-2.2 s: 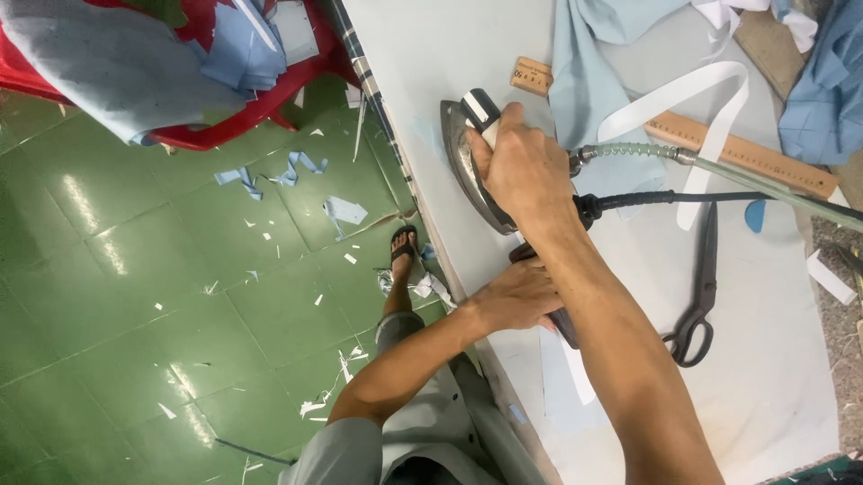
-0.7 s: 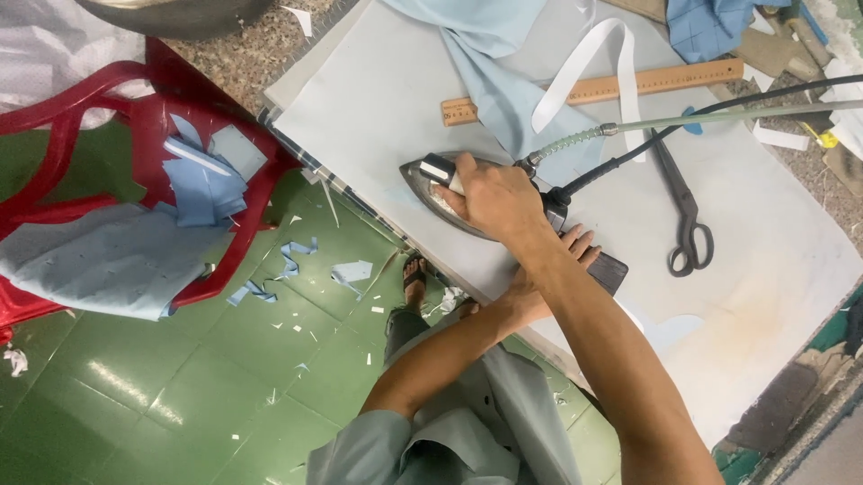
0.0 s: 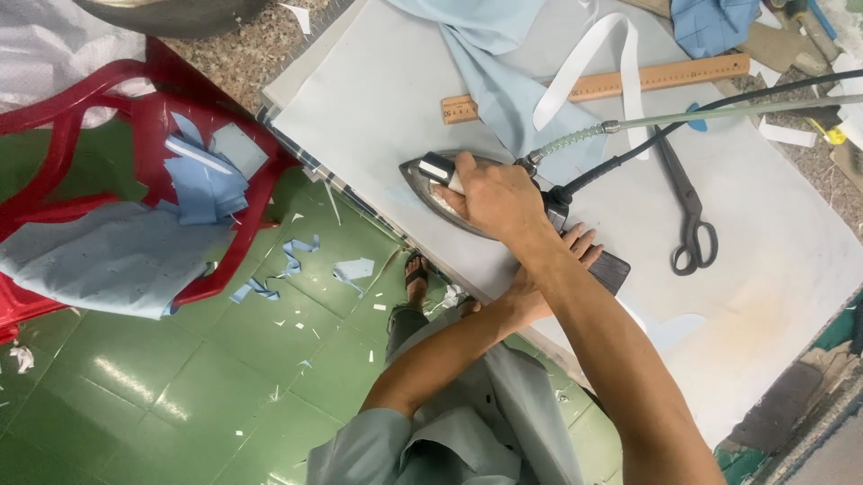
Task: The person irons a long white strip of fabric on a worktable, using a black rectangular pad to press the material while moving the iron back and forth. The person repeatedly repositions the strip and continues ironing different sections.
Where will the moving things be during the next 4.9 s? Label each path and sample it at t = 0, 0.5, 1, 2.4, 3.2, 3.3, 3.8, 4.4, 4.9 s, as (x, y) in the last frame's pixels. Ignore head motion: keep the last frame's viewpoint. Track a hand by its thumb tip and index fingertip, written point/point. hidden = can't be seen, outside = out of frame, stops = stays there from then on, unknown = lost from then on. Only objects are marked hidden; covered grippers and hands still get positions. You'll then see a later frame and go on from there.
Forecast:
steam iron: (479, 195) (479, 196) (481, 196) (629, 293) (690, 342) (689, 344) stops
black rectangular pad: (584, 261) (585, 262) (585, 265) (495, 215) (515, 228) (495, 218) (476, 206) (483, 211) (483, 211)
left hand: (585, 281)/(604, 249) (586, 280)/(606, 249) (587, 290)/(598, 260) (479, 241)/(528, 202) (506, 259)/(538, 211) (487, 249)/(518, 198) (466, 223)/(494, 191) (475, 226)/(502, 193) (475, 225)/(502, 193)
right hand: (441, 189)/(469, 178) (441, 190)/(469, 180) (444, 194)/(471, 183) (592, 285)/(614, 281) (659, 336)/(672, 329) (659, 338)/(672, 331) (656, 344)/(673, 333) (660, 347)/(677, 334) (658, 344)/(672, 329)

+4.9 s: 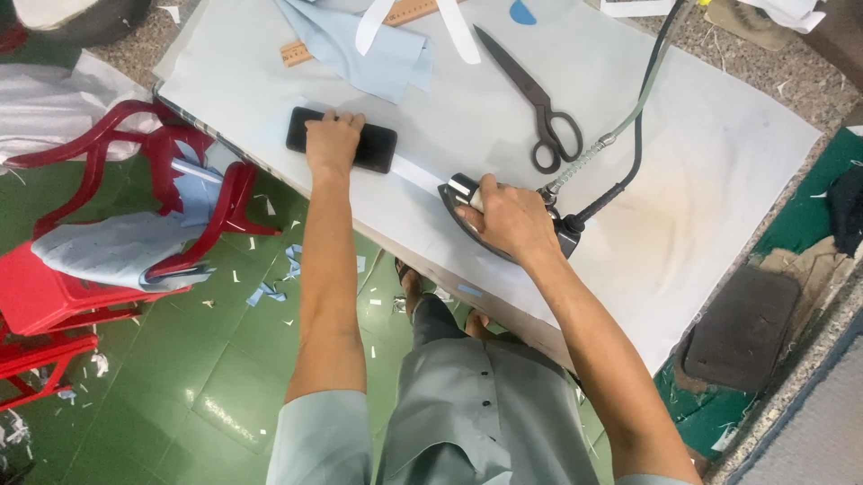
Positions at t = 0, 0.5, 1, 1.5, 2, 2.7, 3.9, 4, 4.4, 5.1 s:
steam iron: (506, 220) (510, 219) (506, 213) (505, 218) (501, 226) (504, 227) (494, 210) (481, 202) (405, 152) (384, 145)
black rectangular pad: (341, 140) (334, 134) (306, 115) (307, 119) (306, 122) (307, 123) (283, 107) (277, 104) (267, 102) (284, 112)
left hand: (337, 154)/(358, 121) (331, 161)/(354, 115) (310, 149)/(330, 99) (313, 150)/(332, 100) (312, 151)/(330, 100) (312, 153)/(329, 103) (291, 139)/(305, 84) (286, 136)/(298, 81) (276, 135)/(288, 79) (283, 132)/(305, 87)
right hand: (464, 214)/(489, 202) (467, 214)/(495, 206) (477, 218)/(504, 206) (472, 215)/(501, 206) (468, 218)/(498, 211) (465, 217)/(495, 215) (468, 215)/(494, 192) (456, 207)/(483, 183) (380, 159)/(407, 142) (349, 132)/(376, 127)

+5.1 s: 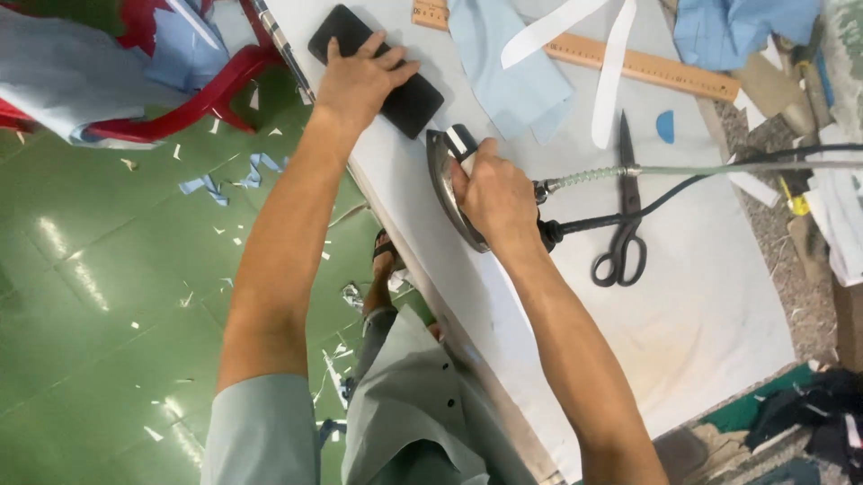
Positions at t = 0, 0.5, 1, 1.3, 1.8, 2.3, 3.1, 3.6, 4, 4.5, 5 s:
steam iron: (481, 193) (494, 209) (490, 208) (508, 241) (531, 282) (529, 282) (562, 344) (636, 393) (657, 399) (655, 374) (481, 213)
black rectangular pad: (376, 71) (386, 82) (379, 74) (410, 104) (443, 152) (444, 153) (476, 206) (519, 284) (530, 308) (543, 344) (540, 315)
left hand: (363, 92)/(416, 59) (372, 102)/(425, 73) (367, 95)/(420, 63) (397, 122)/(450, 101) (434, 172)/(484, 155) (433, 170)/(483, 153) (464, 228)/(517, 217) (514, 315)/(555, 303) (523, 340)/(565, 328) (535, 363)/(578, 362) (551, 331)/(566, 329)
right hand: (453, 159)/(482, 167) (466, 183)/(498, 191) (459, 184)/(496, 187) (482, 216)/(516, 223) (507, 258)/(538, 263) (504, 262)/(540, 264) (539, 320)/(567, 328) (638, 369)/(663, 372) (636, 426)/(665, 411) (661, 354)/(671, 344) (461, 187)/(487, 171)

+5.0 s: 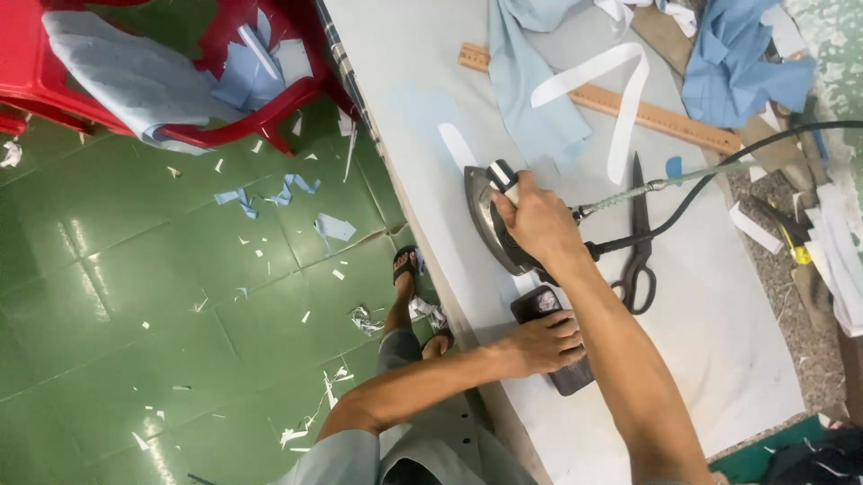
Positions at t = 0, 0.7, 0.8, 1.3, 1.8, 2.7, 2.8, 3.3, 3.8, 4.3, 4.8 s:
steam iron: (512, 225) (516, 216) (517, 217) (514, 212) (518, 214) (518, 218) (517, 220) (506, 202) (475, 145) (481, 147) (470, 134)
left hand: (565, 355)/(580, 352) (549, 380)/(583, 345) (550, 380)/(583, 344) (553, 384)/(583, 343) (562, 381)/(584, 344) (567, 323)/(529, 271) (561, 320)/(529, 271) (508, 321)/(504, 316) (497, 232)/(453, 192) (517, 263)/(504, 239) (529, 277)/(524, 230)
right hand: (498, 198)/(520, 189) (534, 263)/(540, 206) (519, 239)/(537, 191) (494, 187)/(521, 194) (496, 185)/(520, 193) (498, 189)/(515, 173) (497, 187)/(516, 173) (486, 172)/(513, 166) (455, 116)/(482, 108) (454, 116)/(482, 108) (447, 106)/(477, 114)

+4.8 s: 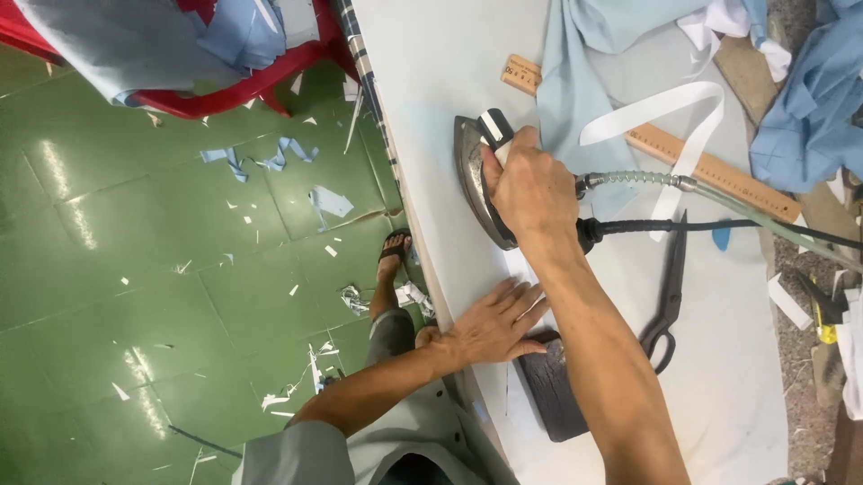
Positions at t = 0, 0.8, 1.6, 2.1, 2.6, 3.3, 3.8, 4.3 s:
black rectangular pad: (556, 384) (556, 384) (540, 315) (535, 298) (539, 296) (540, 296) (460, 304) (426, 2)
left hand: (548, 350)/(551, 297) (548, 380)/(564, 339) (519, 348)/(566, 329) (517, 345)/(563, 317) (515, 347)/(564, 316) (514, 340)/(563, 316) (441, 326)/(483, 294) (439, 31)/outside

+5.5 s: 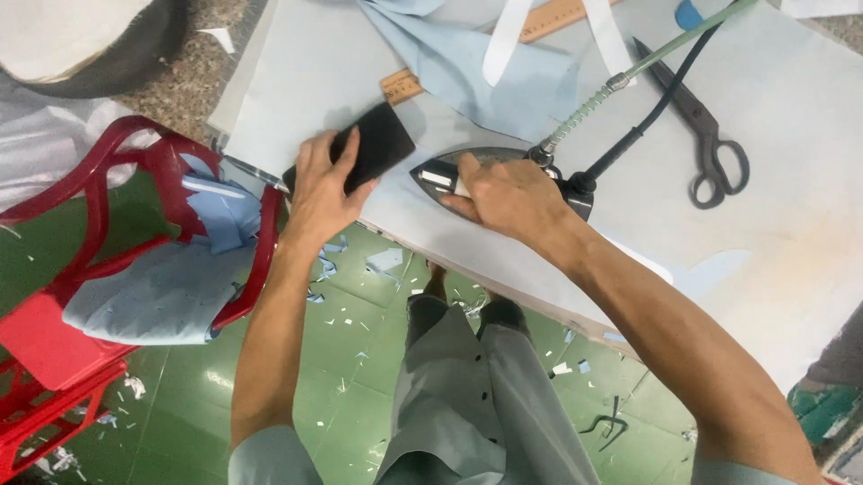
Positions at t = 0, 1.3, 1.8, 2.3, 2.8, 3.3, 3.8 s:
steam iron: (496, 186) (719, 284) (859, 350) (816, 331) (690, 281) (686, 300) (809, 365)
black rectangular pad: (351, 155) (554, 212) (693, 202) (689, 196) (501, 205) (519, 218) (644, 279)
left hand: (374, 181)/(360, 131) (539, 239)/(572, 210) (667, 225)/(707, 198) (661, 220)/(705, 187) (492, 231)/(522, 182) (500, 240)/(540, 193) (618, 297)/(658, 259)
right hand: (448, 197)/(479, 183) (659, 284)/(682, 272) (804, 329)/(824, 326) (737, 323)/(762, 307) (626, 279)/(652, 267) (633, 284)/(655, 272) (757, 334)/(776, 330)

